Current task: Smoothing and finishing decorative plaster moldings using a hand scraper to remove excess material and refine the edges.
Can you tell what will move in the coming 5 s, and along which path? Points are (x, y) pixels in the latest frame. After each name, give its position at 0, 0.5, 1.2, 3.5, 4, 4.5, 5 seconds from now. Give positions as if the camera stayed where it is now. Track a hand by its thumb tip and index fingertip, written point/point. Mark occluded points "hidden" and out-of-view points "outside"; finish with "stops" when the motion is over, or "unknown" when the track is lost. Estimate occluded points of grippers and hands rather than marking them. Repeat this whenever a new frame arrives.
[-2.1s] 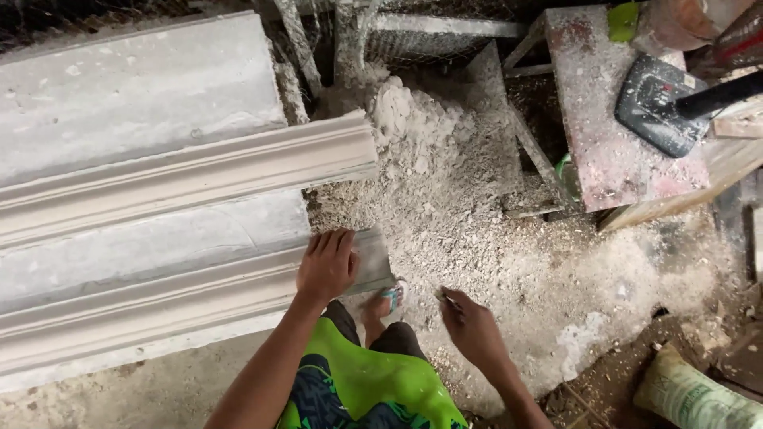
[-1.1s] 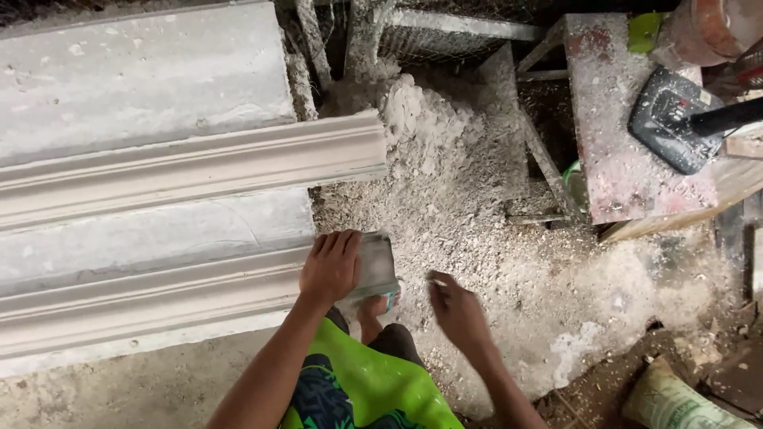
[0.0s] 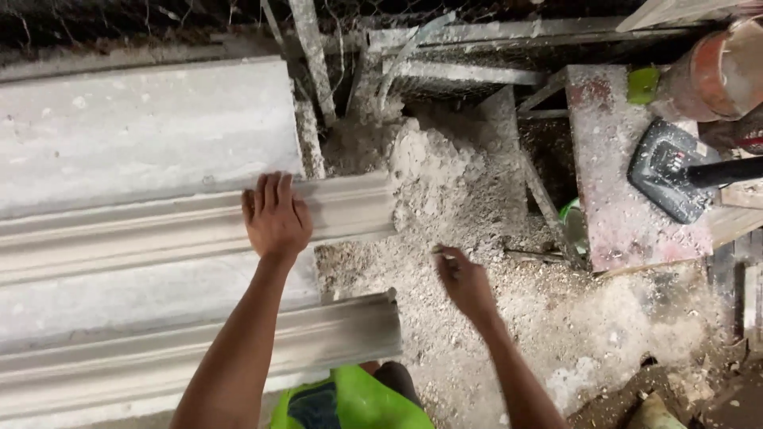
plaster-covered hand scraper: (444, 257) (445, 240) (436, 214) outside outside outside outside
left hand: (295, 197)/(290, 176) (298, 200)/(292, 180) (294, 199)/(289, 179) outside outside outside outside
right hand: (436, 263)/(433, 253) (450, 264)/(450, 252) (442, 234)/(439, 227) outside unknown

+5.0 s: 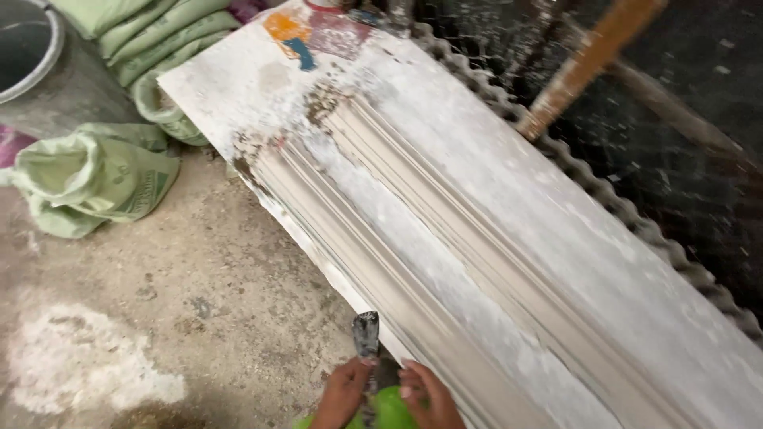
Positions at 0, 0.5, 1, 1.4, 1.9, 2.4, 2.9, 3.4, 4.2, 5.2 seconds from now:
plaster-covered hand scraper: (366, 343) (339, 221) (332, 197) (316, 177) (337, 201) (317, 192) (316, 176) (350, 205) outside outside
left hand: (367, 363)/(373, 381) (318, 216)/(311, 192) (319, 220)/(328, 216) (310, 196)/(316, 194) (313, 188)/(317, 162) (296, 197)/(316, 185) (307, 169)/(319, 177) (334, 194)/(349, 203) outside outside
right hand: (405, 390)/(404, 364) (347, 239)/(351, 224) (336, 210)/(336, 194) (322, 188)/(320, 178) (331, 221)/(345, 206) (341, 307)/(363, 303) (372, 290)/(404, 329) (376, 289)/(409, 322) outside outside

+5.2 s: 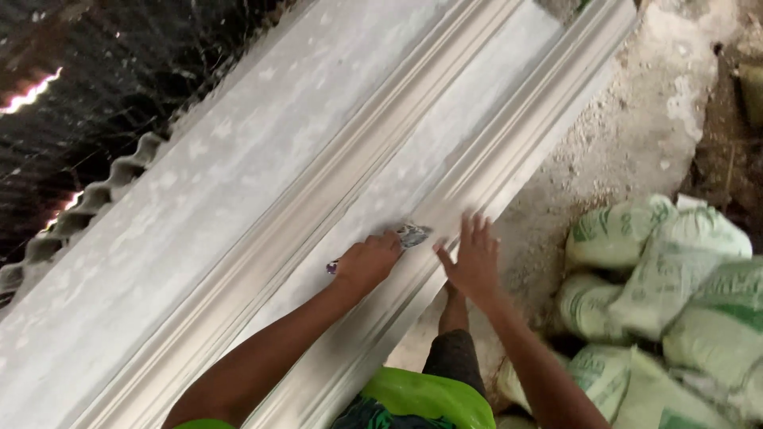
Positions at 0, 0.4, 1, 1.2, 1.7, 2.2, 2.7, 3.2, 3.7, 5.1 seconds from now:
plaster-covered hand scraper: (393, 243) (464, 159) (494, 113) (490, 118) (512, 95) (546, 52) (560, 36) (571, 25) (588, 7) (592, 2)
left hand: (381, 256)/(391, 241) (451, 168)/(463, 150) (484, 122)/(490, 116) (481, 126)/(489, 115) (505, 102)/(509, 93) (541, 56)/(544, 52) (556, 39)/(557, 33) (568, 25)/(571, 18) (576, 13)/(579, 7) (585, 12)/outside
right hand: (433, 250)/(464, 215) (505, 195)/(497, 182) (557, 96)/(557, 72) (561, 81)/(567, 57) (573, 74)/(573, 51) (610, 27)/(608, 6) (611, 15)/outside (619, 7)/outside (619, 9)/outside (632, 0)/(604, 19)

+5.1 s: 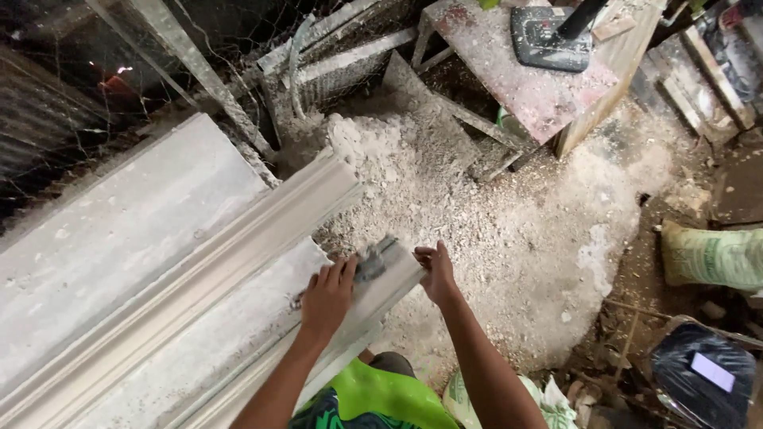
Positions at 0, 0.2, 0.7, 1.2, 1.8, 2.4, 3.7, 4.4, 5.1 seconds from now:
plaster-covered hand scraper: (355, 273) (348, 275) (353, 274) (354, 272) (260, 389) outside (288, 411) (302, 388) (334, 359)
left hand: (351, 280)/(354, 256) (345, 285)/(345, 259) (351, 285)/(349, 260) (349, 282)/(351, 260) (267, 419)/(269, 405) outside outside/(288, 427) (296, 425)/(304, 397) (321, 400)/(331, 392)
right hand: (442, 242)/(418, 251) (435, 235)/(416, 252) (424, 238)/(419, 255) (437, 231)/(441, 246) (400, 328)/(403, 312) (351, 386)/(352, 376) (328, 405)/(331, 389) (359, 383)/(356, 373) (424, 306)/(447, 269)

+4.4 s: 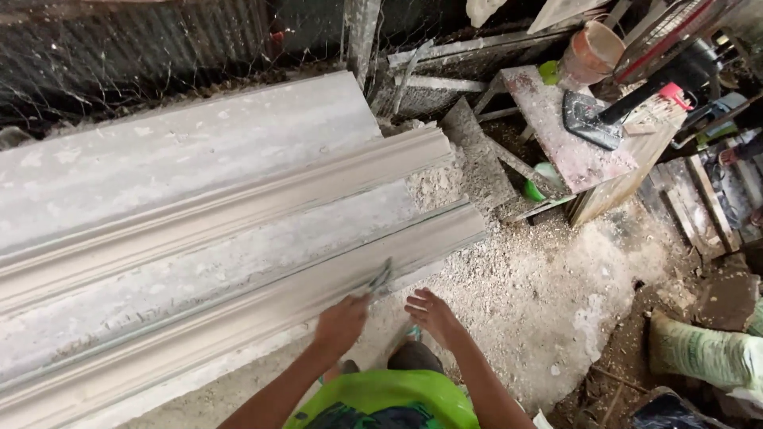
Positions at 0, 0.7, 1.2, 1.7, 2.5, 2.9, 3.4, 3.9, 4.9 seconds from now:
plaster-covered hand scraper: (373, 285) (397, 278) (410, 271) (442, 254) (473, 240) (421, 261) (370, 308) (377, 285) (334, 298)
left hand: (362, 311)/(370, 294) (377, 308)/(388, 303) (402, 298)/(400, 293) (439, 274)/(439, 264) (463, 292)/(470, 255) (435, 277)/(412, 265) (393, 323)/(397, 327) (412, 286)/(389, 290) (359, 299)/(339, 302)
right hand: (423, 291)/(412, 293) (487, 247)/(506, 231) (476, 246)/(486, 225) (488, 245)/(487, 225) (504, 232)/(494, 228) (505, 218)/(499, 218) (428, 241)/(415, 232) (384, 271)/(365, 261) (382, 272)/(362, 264)

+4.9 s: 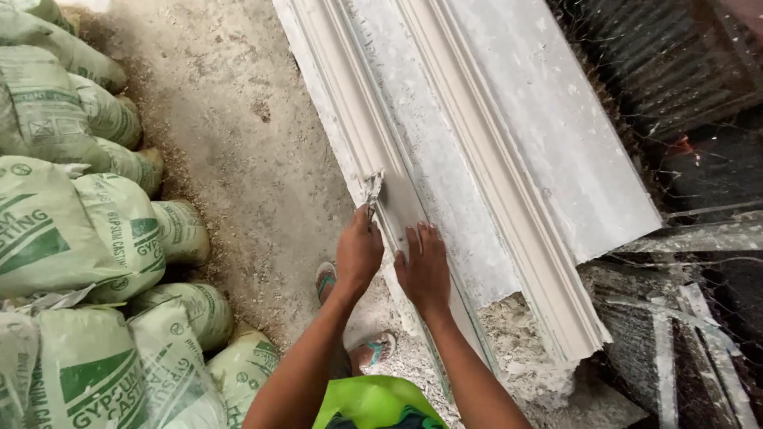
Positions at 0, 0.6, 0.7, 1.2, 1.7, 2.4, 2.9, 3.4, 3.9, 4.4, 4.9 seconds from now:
plaster-covered hand scraper: (372, 197) (358, 166) (347, 137) (337, 105) (304, 30) outside outside outside outside outside outside
left hand: (370, 224)/(367, 203) (362, 197)/(356, 177) (348, 164)/(346, 150) (336, 134)/(332, 112) (304, 55)/(300, 39) outside outside outside outside outside outside
right hand: (399, 253)/(408, 227) (398, 251)/(405, 225) (397, 250)/(407, 226) (349, 131)/(361, 100) (348, 126)/(358, 95) (312, 32)/(322, 1) outside outside outside outside outside

